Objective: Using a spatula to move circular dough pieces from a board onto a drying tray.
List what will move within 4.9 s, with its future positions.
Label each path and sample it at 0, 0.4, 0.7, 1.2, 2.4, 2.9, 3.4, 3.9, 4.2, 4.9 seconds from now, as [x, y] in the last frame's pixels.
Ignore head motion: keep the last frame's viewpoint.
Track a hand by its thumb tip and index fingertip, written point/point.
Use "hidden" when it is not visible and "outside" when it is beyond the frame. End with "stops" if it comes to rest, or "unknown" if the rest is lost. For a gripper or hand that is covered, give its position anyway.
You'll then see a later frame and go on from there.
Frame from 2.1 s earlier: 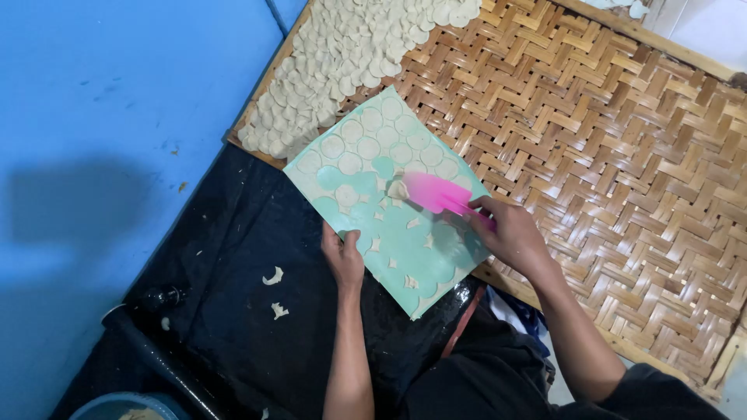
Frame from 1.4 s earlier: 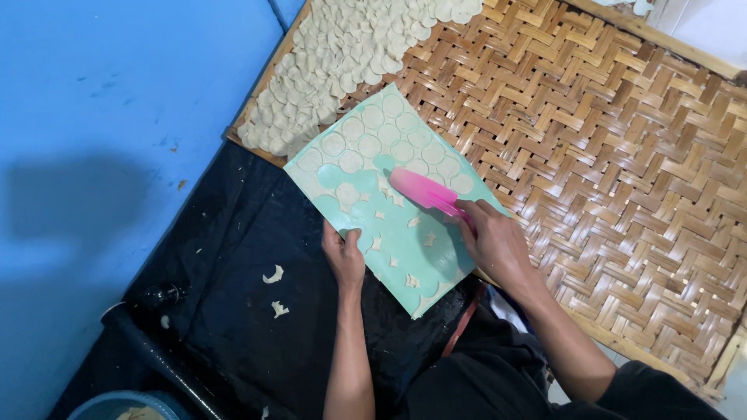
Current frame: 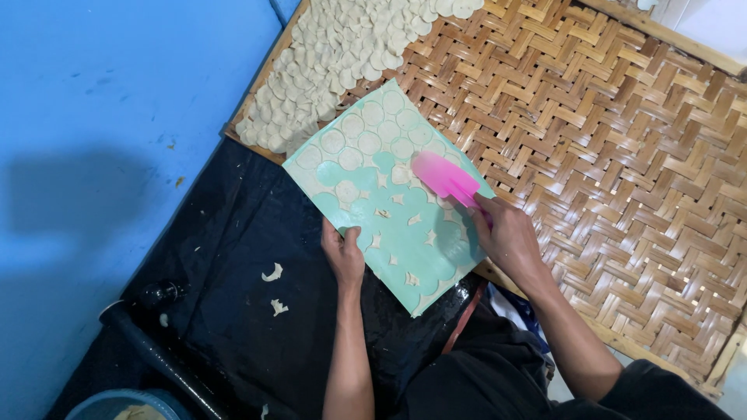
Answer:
pink spatula: [449, 180] [443, 185] [441, 183] [443, 181] [465, 67] [471, 29] [455, 143] [462, 171] [457, 171] [451, 149]
round dough piece: [403, 174] [400, 176] [399, 175] [401, 177] [432, 48] [445, 14] hidden hidden hidden hidden
round dough piece: hidden hidden hidden hidden [416, 168] [415, 168] [414, 167] [416, 167] [413, 167] [413, 136]
right hand: [473, 212]/[477, 197] [468, 215]/[471, 202] [467, 214]/[467, 200] [468, 210]/[470, 196] [480, 99]/[481, 97] [483, 57]/[488, 57] [483, 172]/[485, 158] [485, 198]/[488, 190] [484, 201]/[484, 190] [477, 180]/[477, 169]

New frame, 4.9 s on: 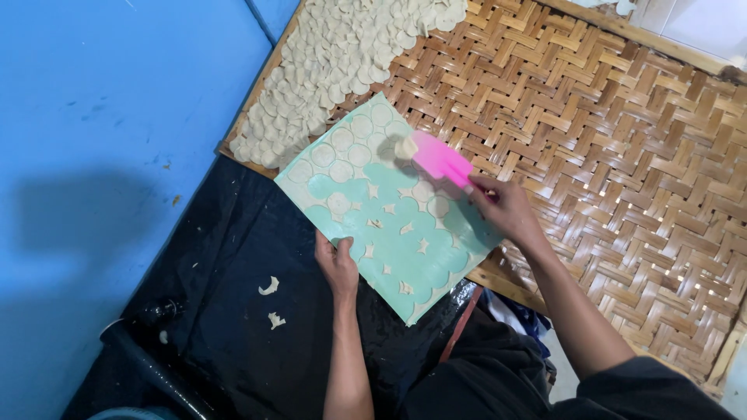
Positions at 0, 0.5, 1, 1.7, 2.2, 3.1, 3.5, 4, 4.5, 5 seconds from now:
pink spatula: [442, 161] [461, 42] [459, 38] [472, 195] [487, 210] [481, 155] [479, 56] [474, 47] [455, 149] [470, 195]
round dough piece: [405, 148] [429, 26] [429, 31] hidden hidden hidden hidden hidden hidden hidden
round dough piece: [438, 207] [438, 206] [439, 206] [439, 206] [442, 207] [448, 143] [447, 41] stops
right hand: [469, 190]/[469, 180] [472, 71]/[479, 64] [482, 73]/[482, 46] [501, 222]/[503, 207] [518, 235]/[521, 223] [508, 189]/[510, 179] [493, 86]/[496, 81] [495, 79]/[498, 60] [488, 179]/[491, 164] [500, 224]/[499, 208]

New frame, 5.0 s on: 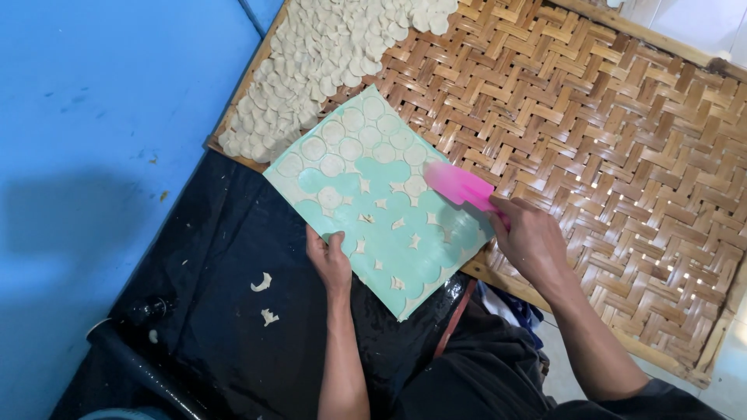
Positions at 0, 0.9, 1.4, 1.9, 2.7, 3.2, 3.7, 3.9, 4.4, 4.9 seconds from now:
pink spatula: [462, 187] [448, 191] [429, 200] [435, 170] [415, 201] [446, 178] [437, 177] [433, 178] [449, 55] [444, 38]
round dough piece: [416, 186] [414, 182] [394, 194] [397, 165] [398, 169] [398, 166] [397, 166] [391, 167] [414, 37] [412, 32]
right hand: [492, 215]/[492, 199] [476, 217]/[479, 203] [466, 223]/[462, 212] [468, 198]/[466, 181] [453, 222]/[446, 204] [474, 209]/[476, 193] [462, 205]/[466, 192] [460, 208]/[461, 192] [464, 82]/[471, 75] [473, 72]/[467, 47]

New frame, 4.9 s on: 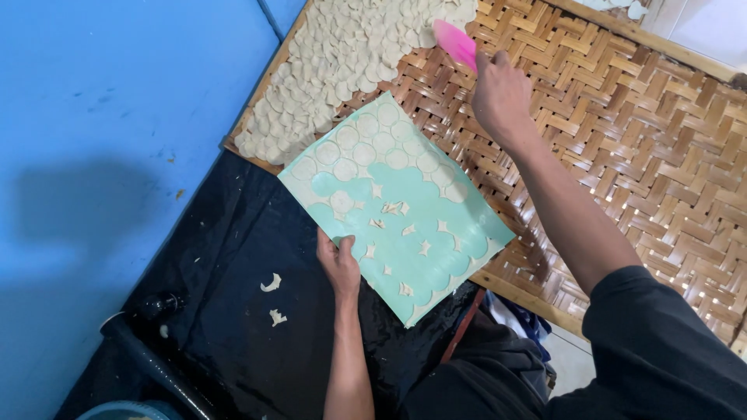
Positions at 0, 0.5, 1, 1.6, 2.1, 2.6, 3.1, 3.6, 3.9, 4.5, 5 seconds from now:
pink spatula: [459, 45] [472, 158] [499, 197] [492, 195] [468, 138] [444, 54] [451, 52] [435, 56] [443, 45] [448, 160] [441, 163]
round dough piece: [456, 191] [456, 191] [458, 191] [460, 184] [437, 126] [412, 47] [419, 41] [410, 48] stops
right hand: [487, 80]/[481, 54] [497, 189]/[501, 173] [528, 227]/[530, 212] [523, 226]/[518, 214] [498, 171]/[496, 161] [462, 83]/[465, 71] [475, 87]/[476, 66] [468, 89]/[456, 64] [475, 87]/[466, 60] [475, 191]/[476, 175] [469, 193]/[466, 177]

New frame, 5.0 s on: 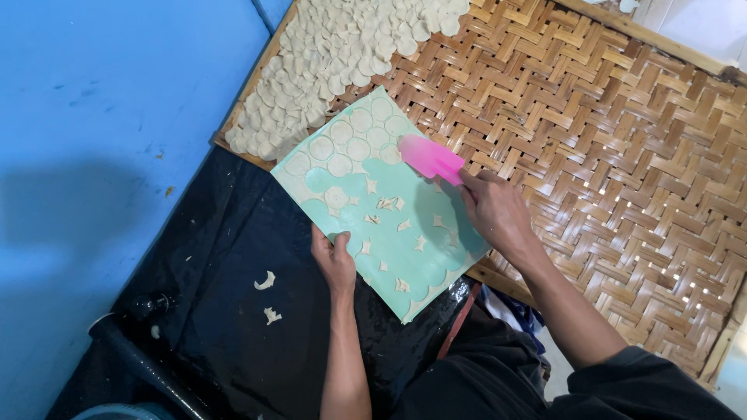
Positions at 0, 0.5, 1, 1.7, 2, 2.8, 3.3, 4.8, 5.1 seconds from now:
pink spatula: [434, 160] [423, 162] [444, 93] [430, 68] [443, 78] [485, 175] [471, 177] [434, 168] [429, 171]
round dough piece: [391, 155] [389, 152] [409, 80] [405, 52] hidden hidden hidden hidden hidden
round dough piece: hidden hidden [439, 168] [438, 169] [436, 170] [437, 169] [437, 168] [396, 167] [396, 166]
right hand: [462, 190]/[460, 174] [453, 189]/[452, 174] [466, 126]/[470, 113] [451, 100]/[452, 77] [465, 119]/[467, 100] [511, 209]/[513, 194] [498, 211]/[500, 195] [460, 199]/[461, 183] [460, 199]/[460, 186]

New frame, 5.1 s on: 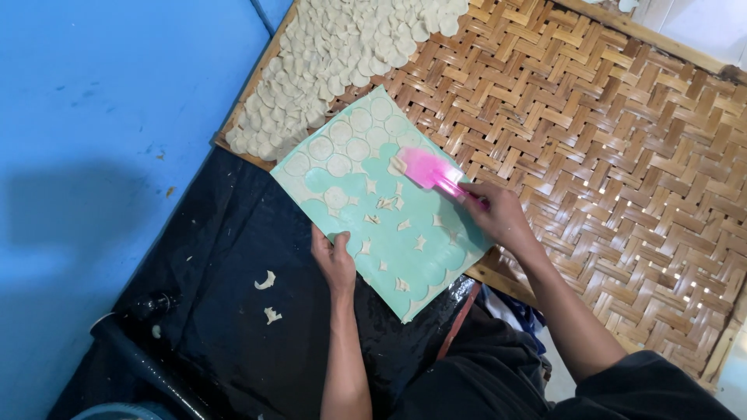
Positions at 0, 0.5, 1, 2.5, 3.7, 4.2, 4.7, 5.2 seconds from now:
pink spatula: [431, 170] [456, 78] [450, 50] [451, 163] [431, 186] [433, 176] [435, 176] [399, 215]
round dough piece: [398, 165] [423, 64] [420, 40] hidden hidden hidden hidden hidden
round dough piece: hidden [425, 155] [424, 154] [417, 156] [394, 185] [398, 175] [402, 169] [365, 216]
right hand: [462, 199]/[462, 186] [475, 113]/[478, 104] [474, 84]/[473, 63] [479, 195]/[480, 178] [467, 206]/[460, 194] [469, 203]/[466, 191] [471, 203]/[464, 191] [439, 232]/[432, 223]

